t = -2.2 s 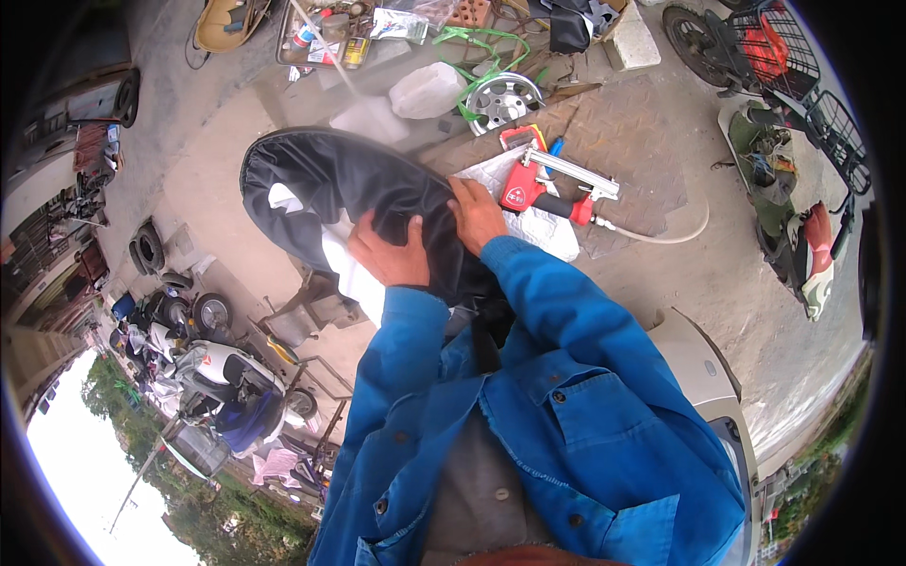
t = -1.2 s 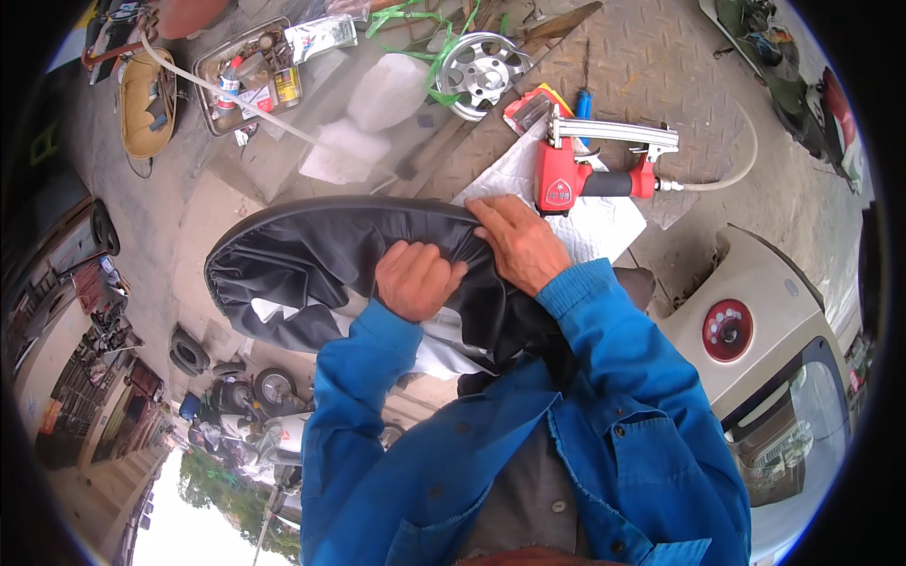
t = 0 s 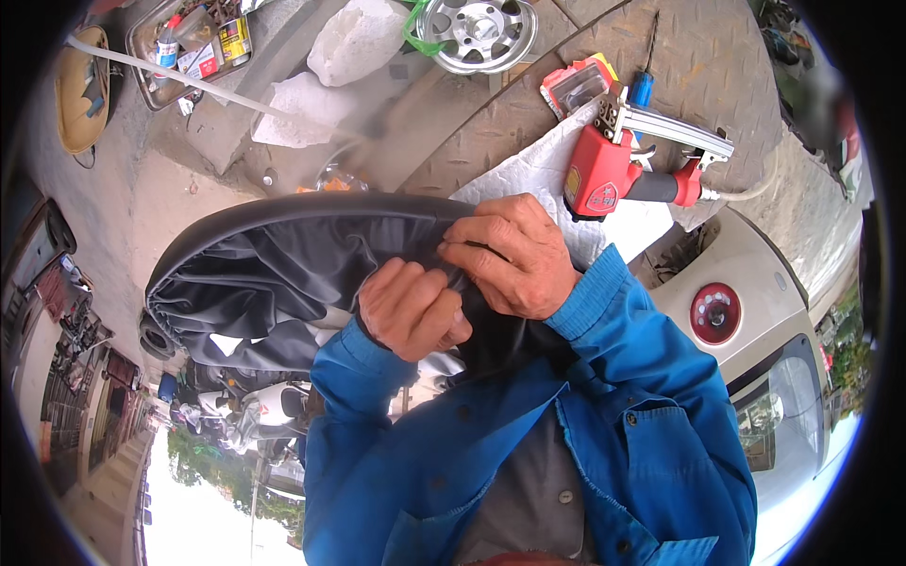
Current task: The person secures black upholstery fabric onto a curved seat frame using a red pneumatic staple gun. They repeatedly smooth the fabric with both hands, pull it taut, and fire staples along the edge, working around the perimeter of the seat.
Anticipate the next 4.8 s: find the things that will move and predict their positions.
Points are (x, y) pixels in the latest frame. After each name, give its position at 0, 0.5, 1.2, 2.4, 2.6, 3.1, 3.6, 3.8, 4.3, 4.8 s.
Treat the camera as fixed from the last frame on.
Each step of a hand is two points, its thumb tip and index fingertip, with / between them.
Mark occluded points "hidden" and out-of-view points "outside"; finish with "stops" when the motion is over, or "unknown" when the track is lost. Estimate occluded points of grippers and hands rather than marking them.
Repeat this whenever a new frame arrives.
scooter seat with black cover: (340, 276) (339, 278) (361, 276) (348, 301) (351, 287) (342, 284) (339, 274) (337, 272) (340, 273) (346, 264)
left hand: (455, 296)/(443, 290) (433, 272)/(430, 266) (447, 285)/(417, 298) (427, 268)/(433, 260) (429, 261)/(431, 260) (472, 257)/(438, 283) (479, 277)/(436, 297) (474, 280)/(427, 300) (473, 287)/(427, 296) (470, 297)/(429, 299)
right hand: (477, 270)/(452, 245) (480, 245)/(468, 234) (481, 236)/(471, 222) (470, 233)/(465, 219) (474, 235)/(467, 219) (473, 247)/(441, 213) (485, 280)/(452, 255) (483, 283)/(454, 262) (477, 305)/(457, 290) (465, 295)/(462, 277)

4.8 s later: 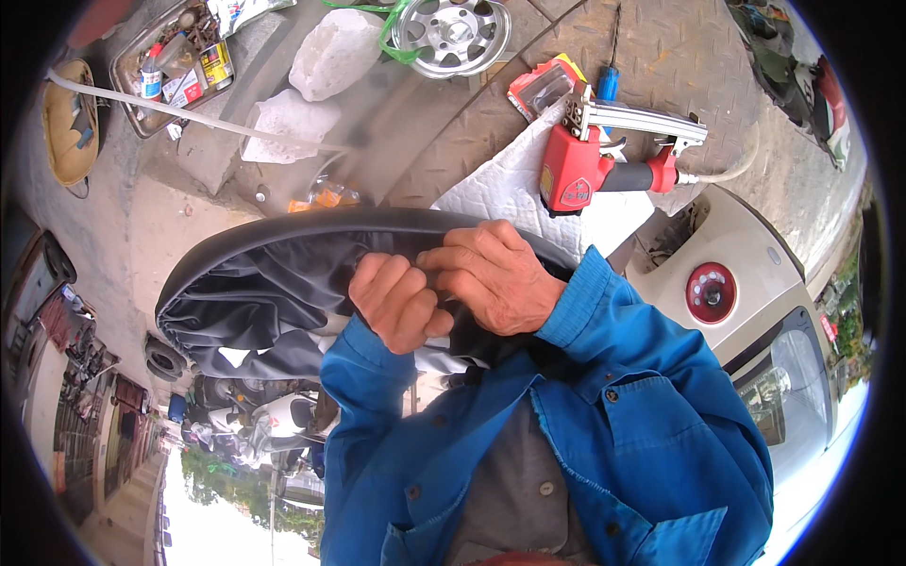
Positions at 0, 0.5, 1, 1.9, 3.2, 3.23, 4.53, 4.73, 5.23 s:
scooter seat with black cover: (340, 276) (333, 280) (344, 254) (340, 289) (348, 269) (347, 270) (369, 232) stops
red pneumatic staple gun: (612, 158) (612, 158) (612, 158) (612, 158) (594, 96) (591, 94) (522, 174) (524, 170) (540, 145)
left hand: (457, 297)/(419, 302) (467, 294)/(430, 262) (408, 292)/(421, 269) (423, 275)/(421, 265) (446, 236)/(444, 224) (446, 236)/(445, 223) (466, 227)/(452, 202) stops
right hand: (453, 295)/(448, 278) (457, 304)/(460, 288) (456, 311)/(454, 292) (456, 302)/(445, 284) (612, 148)/(600, 97) (611, 145)/(596, 95) (530, 217)/(532, 199) (525, 212)/(529, 189) (552, 192)/(520, 169)

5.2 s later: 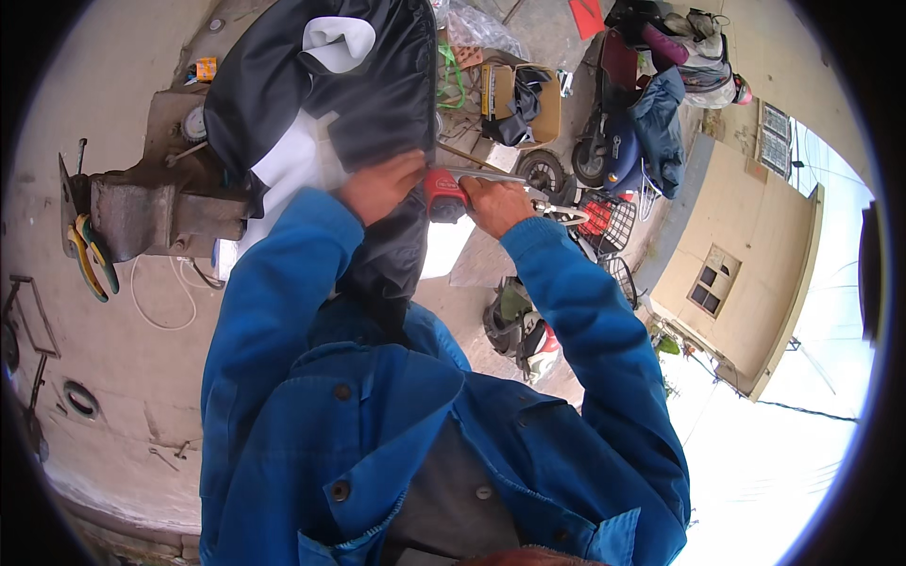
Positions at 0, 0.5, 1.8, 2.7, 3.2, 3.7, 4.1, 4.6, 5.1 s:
scooter seat with black cover: (351, 130) (353, 132) (351, 128) (352, 131) (355, 123) (356, 150) (330, 165) (390, 213) (364, 209)
red pneumatic staple gun: (470, 191) (462, 183) (456, 162) (462, 177) (480, 190) (470, 231) (482, 238) stops
left hand: (402, 186)/(419, 173) (403, 186)/(419, 172) (397, 186)/(410, 171) (399, 189)/(413, 176) (408, 186)/(412, 176) (428, 160)/(440, 146) (389, 144)/(399, 136) (375, 181)/(426, 187) (353, 271)/(397, 268)
right hand: (469, 204)/(468, 188) (462, 194)/(468, 186) (462, 174)/(463, 164) (465, 190)/(466, 179) (477, 197)/(473, 173) (451, 243)/(469, 219) (441, 261)/(466, 245) (369, 329)/(396, 273) (352, 354)/(392, 302)

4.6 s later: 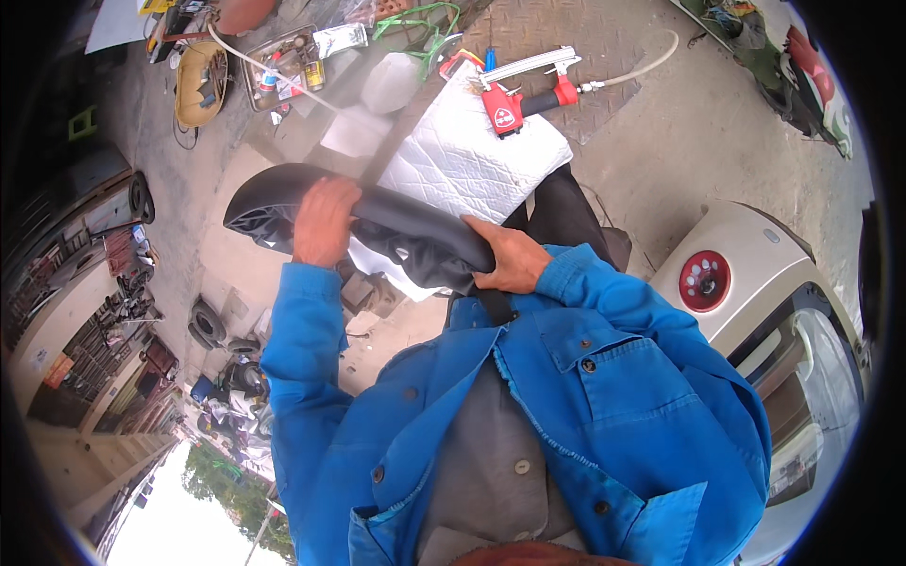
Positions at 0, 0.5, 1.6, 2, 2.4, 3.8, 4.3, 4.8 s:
scooter seat with black cover: (371, 219) (335, 251) (354, 263) (390, 221) (440, 134) (444, 191) (428, 216) (435, 225)
left hand: (351, 216)/(357, 190) (388, 267)/(402, 242) (332, 271)/(319, 225) (335, 177)/(318, 157) (262, 160)/(268, 163) (385, 178)/(381, 168) (495, 191)/(489, 197) (472, 198)/(483, 200)
right hand: (478, 276)/(467, 214) (467, 307)/(449, 252) (470, 294)/(429, 235) (459, 210)/(436, 153) outside (503, 127)/(487, 108) (500, 134)/(497, 125) (469, 106)/(454, 85)

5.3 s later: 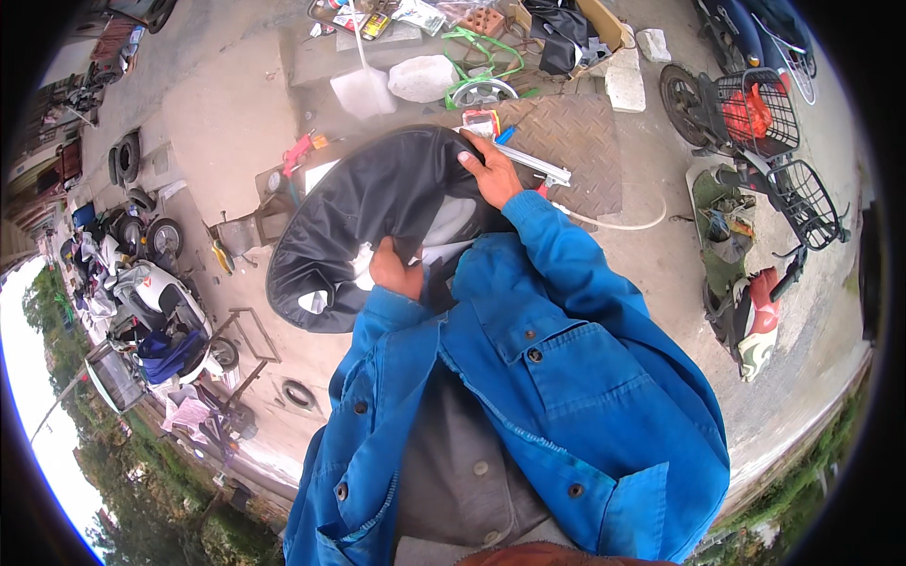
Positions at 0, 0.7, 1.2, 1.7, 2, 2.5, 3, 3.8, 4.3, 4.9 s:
red pneumatic staple gun: (535, 171) (522, 168) (541, 168) (560, 159) stops
left hand: (412, 247)/(400, 240) (409, 188)/(407, 188) (426, 167)/(433, 173) (420, 165)/(431, 173) (422, 154)/(445, 166) (427, 155)/(448, 163) (426, 160)/(447, 167) (441, 207)/(432, 188) (445, 202)/(434, 190) (428, 175)/(415, 188)
right hand: (464, 156)/(464, 135) (518, 198)/(510, 164) (533, 196)/(535, 167) (517, 168)/(529, 144) (469, 153)/(469, 140) (468, 155)/(469, 147) (469, 154)/(468, 146) (472, 153)/(469, 143) (426, 149)/(444, 126) (454, 167)/(474, 147)

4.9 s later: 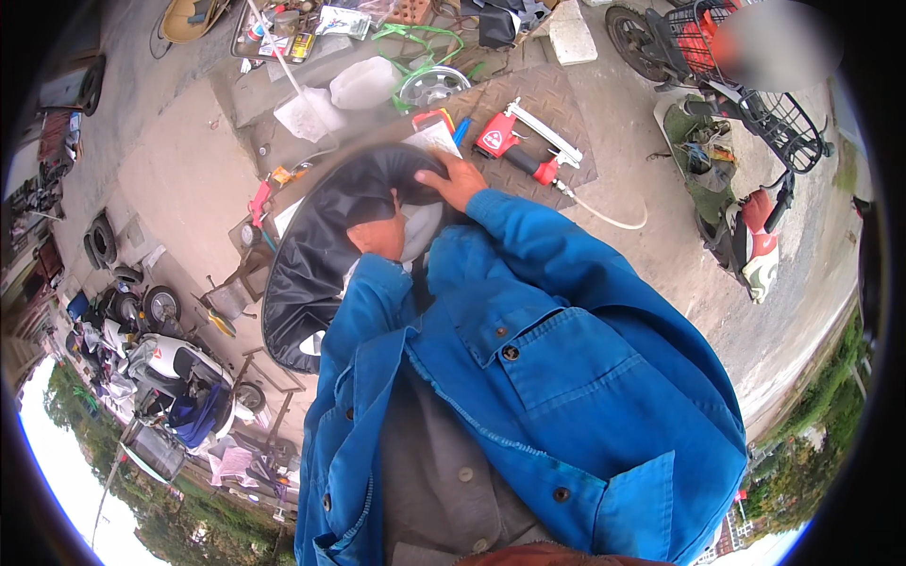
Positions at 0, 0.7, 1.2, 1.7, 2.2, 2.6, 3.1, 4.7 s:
scooter seat with black cover: (354, 241) (347, 250) (357, 259) (355, 235) (362, 237) (354, 252) (362, 256) (374, 262)
red pneumatic staple gun: (525, 144) (525, 144) (525, 144) (525, 144) (535, 143) (536, 136) (512, 107) (409, 123)
left hand: (394, 191)/(385, 206) (398, 192)/(398, 197) (400, 216)/(393, 210) (398, 213)/(402, 182) (409, 209)/(409, 182) (408, 197)/(410, 177) (426, 189)/(428, 173) (438, 182)/(435, 163)
right hand: (417, 178)/(432, 149) (387, 154)/(401, 140) (398, 150)/(413, 136) (386, 152)/(405, 141) (508, 160)/(520, 131) (531, 161)/(542, 118) (519, 134)/(517, 108) (419, 123)/(418, 119)

